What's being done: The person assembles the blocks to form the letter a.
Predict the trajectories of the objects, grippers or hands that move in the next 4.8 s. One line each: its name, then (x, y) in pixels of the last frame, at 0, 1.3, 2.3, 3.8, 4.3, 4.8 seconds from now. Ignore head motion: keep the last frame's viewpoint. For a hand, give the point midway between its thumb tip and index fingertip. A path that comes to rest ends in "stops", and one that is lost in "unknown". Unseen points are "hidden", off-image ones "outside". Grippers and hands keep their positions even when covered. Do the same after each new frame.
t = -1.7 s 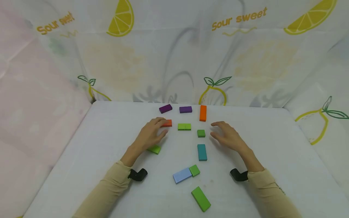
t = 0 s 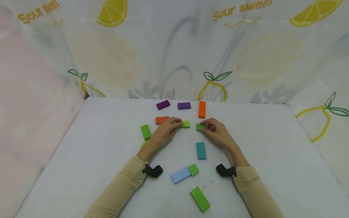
right hand: (199, 128) (196, 125) (194, 127) (193, 128) (200, 119) (204, 113)

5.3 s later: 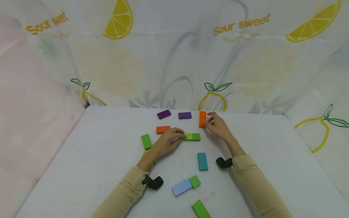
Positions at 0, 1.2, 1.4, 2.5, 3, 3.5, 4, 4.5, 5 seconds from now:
bright orange block: (202, 119) (202, 119) (202, 120) (199, 121) (197, 123) (196, 123) stops
right hand: (203, 118) (199, 114) (199, 115) (196, 116) (194, 118) (192, 119) stops

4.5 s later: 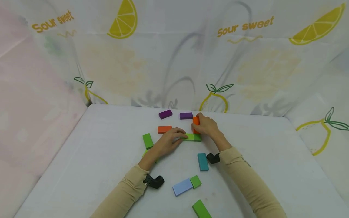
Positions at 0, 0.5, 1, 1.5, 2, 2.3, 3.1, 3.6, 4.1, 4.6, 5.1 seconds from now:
left hand: (183, 140) (182, 140) (182, 140) (183, 140) (183, 139) (183, 139) (184, 138) (183, 128) (181, 119) (179, 116) (183, 115)
right hand: (193, 120) (192, 120) (196, 126) (196, 132) (196, 132) unknown

